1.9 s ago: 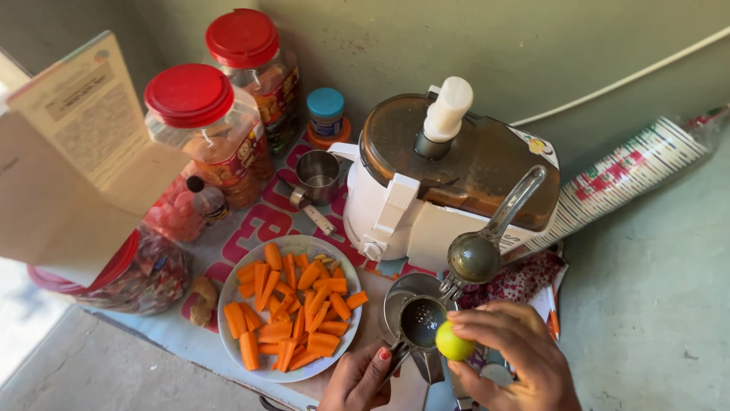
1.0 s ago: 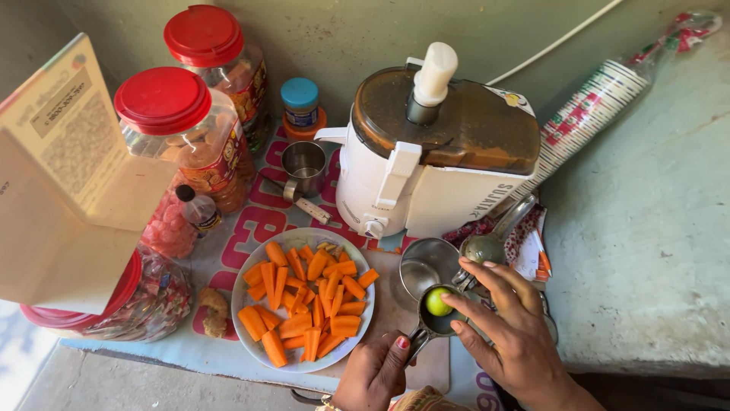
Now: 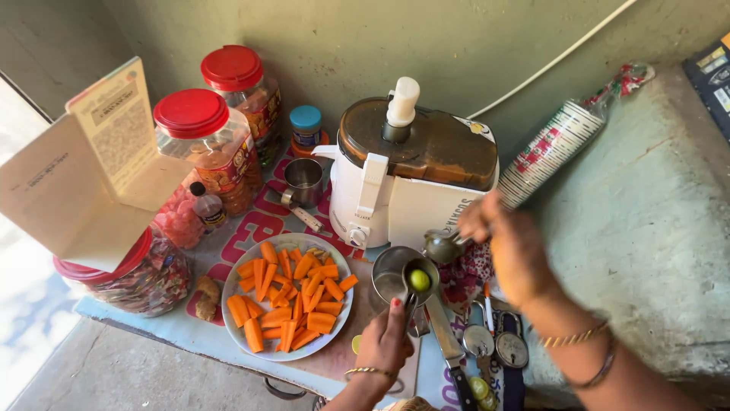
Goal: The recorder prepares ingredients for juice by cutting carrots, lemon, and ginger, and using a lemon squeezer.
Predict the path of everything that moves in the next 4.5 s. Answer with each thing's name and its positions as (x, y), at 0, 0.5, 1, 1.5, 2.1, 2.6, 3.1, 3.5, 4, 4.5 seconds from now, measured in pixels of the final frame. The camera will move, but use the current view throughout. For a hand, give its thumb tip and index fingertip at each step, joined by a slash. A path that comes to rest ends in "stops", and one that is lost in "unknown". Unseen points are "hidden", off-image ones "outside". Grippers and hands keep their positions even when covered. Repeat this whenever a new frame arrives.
metal lemon squeezer: (425, 268) (439, 279) (432, 275) (434, 275) (428, 280) (425, 283) (425, 281) (425, 280) (421, 281) (419, 285)
left hand: (397, 303)/(411, 332) (410, 294)/(434, 316) (468, 315)/(434, 316) (476, 324)/(427, 319) (462, 318)/(429, 317) (453, 319)/(426, 316) (456, 323)/(429, 319) (463, 325)/(435, 328) (457, 332)/(430, 346) (450, 341)/(438, 349)
right hand: (500, 196)/(478, 232) (450, 287)/(432, 290) (450, 290)/(424, 291) (433, 282)/(423, 289) (420, 281)/(419, 294) (416, 285)/(419, 298) (415, 284)/(420, 294) (422, 261)/(417, 289) (422, 262)/(418, 293) (423, 264)/(417, 295)

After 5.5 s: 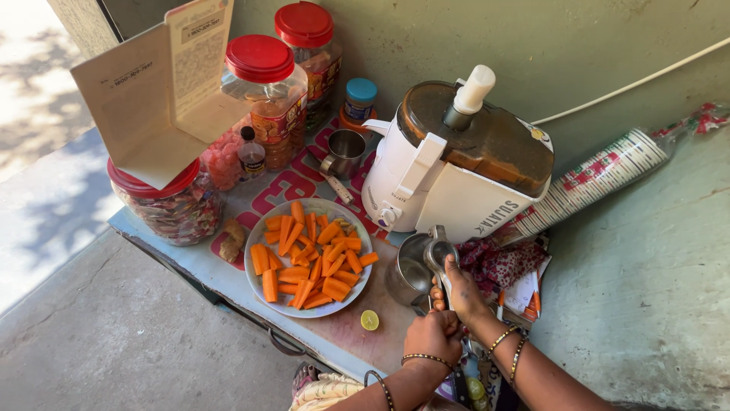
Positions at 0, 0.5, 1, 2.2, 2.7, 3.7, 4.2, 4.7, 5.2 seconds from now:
metal lemon squeezer: (443, 272) (445, 273) (440, 272) (464, 244) (460, 244) (447, 248) (459, 250) (460, 270) (468, 271)
green-yellow lemon half: hidden hidden hidden (460, 256) (462, 267) (471, 257) (441, 267) hidden hidden
left hand: (462, 331)/(447, 338) (467, 320)/(437, 308) (427, 283)/(439, 306) (434, 285)/(430, 318) (430, 285)/(427, 317) (411, 284)/(412, 321) (412, 287)/(412, 327) (429, 276)/(433, 313) (488, 328)/(455, 308)
right hand: (453, 252)/(435, 281) (441, 264)/(436, 281) (439, 277)/(435, 295) (479, 274)/(461, 244) (456, 276)/(458, 255) (479, 268)/(483, 251) (558, 188)/(516, 195) (459, 263)/(469, 245) (470, 249)/(447, 272)

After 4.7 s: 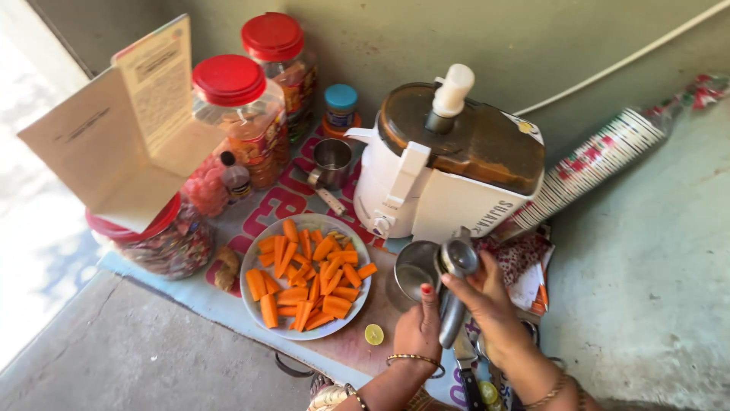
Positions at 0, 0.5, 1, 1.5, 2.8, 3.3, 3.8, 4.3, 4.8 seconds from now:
left hand: (425, 286)/(435, 321) (491, 334)/(456, 314) (490, 332)/(453, 315) (487, 327)/(457, 320) (490, 284)/(498, 299) (499, 298)/(491, 314) (505, 307)/(491, 332) (504, 305)/(486, 323) (502, 318)/(482, 329)
right hand: (453, 272)/(463, 251) (465, 253)/(445, 279) (462, 248)/(443, 286) (457, 248)/(445, 289) (438, 239)/(448, 278) (451, 238)/(443, 271) (457, 240)/(444, 276) (457, 238)/(443, 276) (461, 244)/(445, 278)

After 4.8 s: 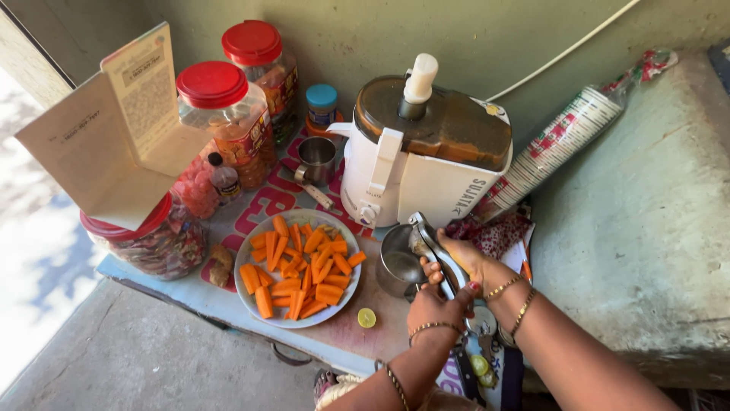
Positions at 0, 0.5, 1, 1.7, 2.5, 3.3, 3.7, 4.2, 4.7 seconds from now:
metal lemon squeezer: (439, 257) (433, 252) (432, 255) (405, 253) (424, 217) (417, 212) (412, 212) (404, 206) (393, 203)
green-yellow lemon half: hidden hidden hidden hidden (417, 235) (503, 348) hidden hidden hidden
bunch of squeezed lemon peels: (482, 370) (482, 370) (482, 370) (482, 370) (482, 370) (482, 370) (476, 374) (506, 404) outside
left hand: (472, 286)/(456, 299) (469, 280)/(458, 304) (429, 265)/(449, 283) (401, 277)/(410, 287) (411, 281)/(419, 302) (403, 275)/(408, 298) (395, 272)/(400, 297) (388, 267)/(392, 293) (375, 264)/(384, 289)
right hand: (436, 225)/(422, 258) (431, 224)/(418, 256) (430, 224)/(416, 260) (415, 261)/(440, 251) (447, 203)/(442, 202) (481, 359)/(489, 356) (472, 386)/(468, 361) (490, 400)/(489, 390) outside

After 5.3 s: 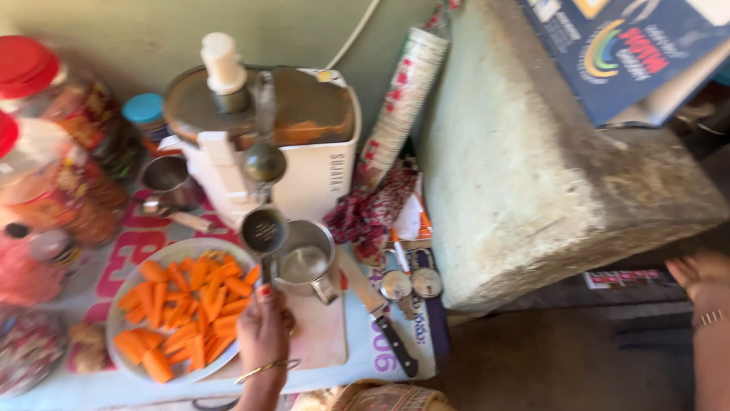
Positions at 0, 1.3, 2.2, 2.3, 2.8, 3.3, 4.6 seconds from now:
metal lemon squeezer: (265, 217) (276, 211) (271, 208) (271, 209) (274, 219) (283, 259) (315, 254)
yellow lemon half: hidden (355, 276) (261, 236) (266, 235) (276, 241) (288, 280) (307, 254)
left hand: (264, 288)/(281, 309) (269, 282)/(288, 309) (266, 280)/(288, 310) (268, 281)/(288, 312) (267, 295)/(284, 326) (263, 339)/(277, 366) (351, 278)/(357, 287)
right hand: (713, 258)/(697, 249) (351, 294)/(345, 271) (258, 249)/(259, 222) (267, 246)/(268, 214) (287, 251)/(299, 223) (324, 101)/(291, 135) (333, 266)/(317, 272)

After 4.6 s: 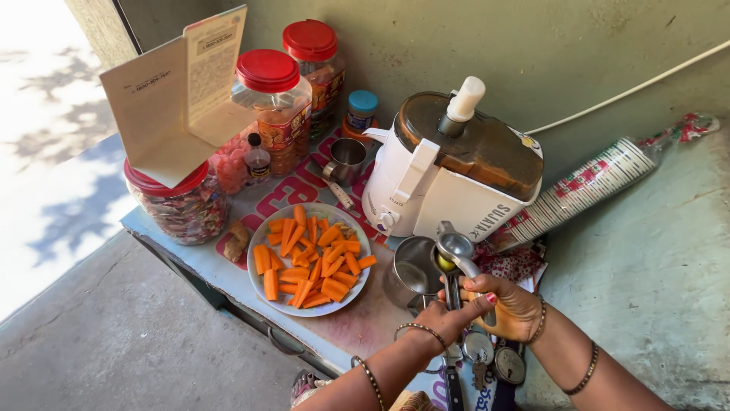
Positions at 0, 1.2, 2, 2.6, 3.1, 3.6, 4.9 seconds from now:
metal lemon squeezer: (455, 264) (444, 269) (445, 266) (440, 268) (442, 269) (442, 269) (445, 264)
left hand: (488, 298)/(466, 315) (482, 307)/(451, 310) (478, 304)/(464, 312) (475, 306)/(459, 309) (474, 310)/(455, 314) (470, 311)/(435, 309) (478, 311)/(462, 313)
right hand: (472, 281)/(445, 281) (447, 278)/(437, 283) (448, 281)/(434, 275) (445, 286)/(430, 280) (443, 287)/(430, 279) (441, 287)/(431, 280) (449, 241)/(438, 273)

